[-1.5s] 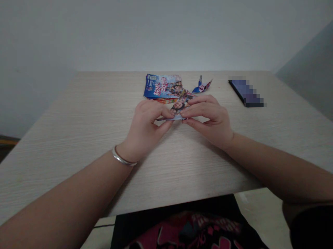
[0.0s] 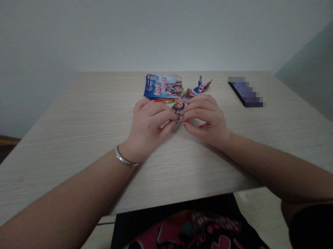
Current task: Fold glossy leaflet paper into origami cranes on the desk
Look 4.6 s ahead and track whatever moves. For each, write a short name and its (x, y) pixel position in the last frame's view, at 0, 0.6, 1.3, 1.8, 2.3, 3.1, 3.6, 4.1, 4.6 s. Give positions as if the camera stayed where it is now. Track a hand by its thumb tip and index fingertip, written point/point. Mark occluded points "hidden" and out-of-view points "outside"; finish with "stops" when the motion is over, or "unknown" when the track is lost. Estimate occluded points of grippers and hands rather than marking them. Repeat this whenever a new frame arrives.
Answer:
left hand: (176, 120)/(176, 121) (175, 119)/(171, 125) (173, 118)/(171, 124) (172, 116)/(171, 121) (170, 116)/(171, 119) (178, 120)/(175, 126) (167, 111)/(165, 114) (168, 112)/(163, 88) (177, 130)/(179, 121)
right hand: (183, 120)/(183, 123) (184, 118)/(183, 120) (187, 116)/(186, 117) (190, 114)/(187, 116) (192, 114)/(189, 115) (183, 119)/(184, 120) (184, 121)/(189, 119) (192, 106)/(192, 102) (195, 102)/(196, 101)

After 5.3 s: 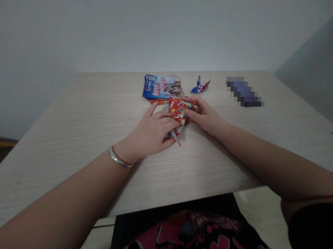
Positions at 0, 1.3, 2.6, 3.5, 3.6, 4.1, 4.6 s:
partly folded glossy leaflet sheet: (177, 116) (176, 115) (175, 113) (177, 112) (175, 110) (173, 110) (171, 113)
left hand: (175, 138)/(180, 130) (172, 133)/(171, 134) (169, 124)/(167, 126) (175, 128)/(172, 129) (176, 125)/(173, 127) (177, 127)/(176, 127) (177, 126)/(173, 124)
right hand: (183, 113)/(183, 103) (186, 139)/(183, 132) (185, 128)/(184, 122) (186, 120)/(182, 118) (187, 115)/(183, 109) (182, 112)/(180, 100) (180, 118)/(176, 106)

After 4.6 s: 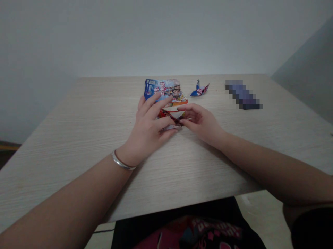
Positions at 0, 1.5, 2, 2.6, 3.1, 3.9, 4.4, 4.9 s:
partly folded glossy leaflet sheet: (170, 117) (172, 121) (176, 114) (181, 113) (181, 113) (180, 111) (178, 113) (176, 111)
left hand: (177, 130)/(172, 127) (173, 120)/(172, 122) (172, 121)/(170, 123) (171, 121)/(166, 122) (172, 121)/(166, 123) (173, 123)/(172, 123) (176, 124)/(172, 126) (175, 125)/(170, 128)
right hand: (179, 122)/(176, 110) (180, 122)/(176, 121) (181, 122)/(182, 119) (182, 125)/(182, 125) (184, 122)/(183, 122) (180, 124)/(181, 126) (178, 123)/(178, 126) (180, 122)/(179, 124)

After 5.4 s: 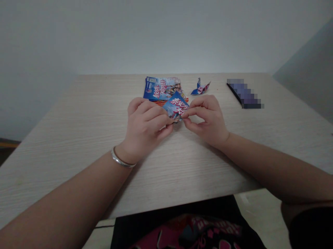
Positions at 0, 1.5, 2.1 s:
partly folded glossy leaflet sheet: (176, 108) (181, 113) (181, 114)

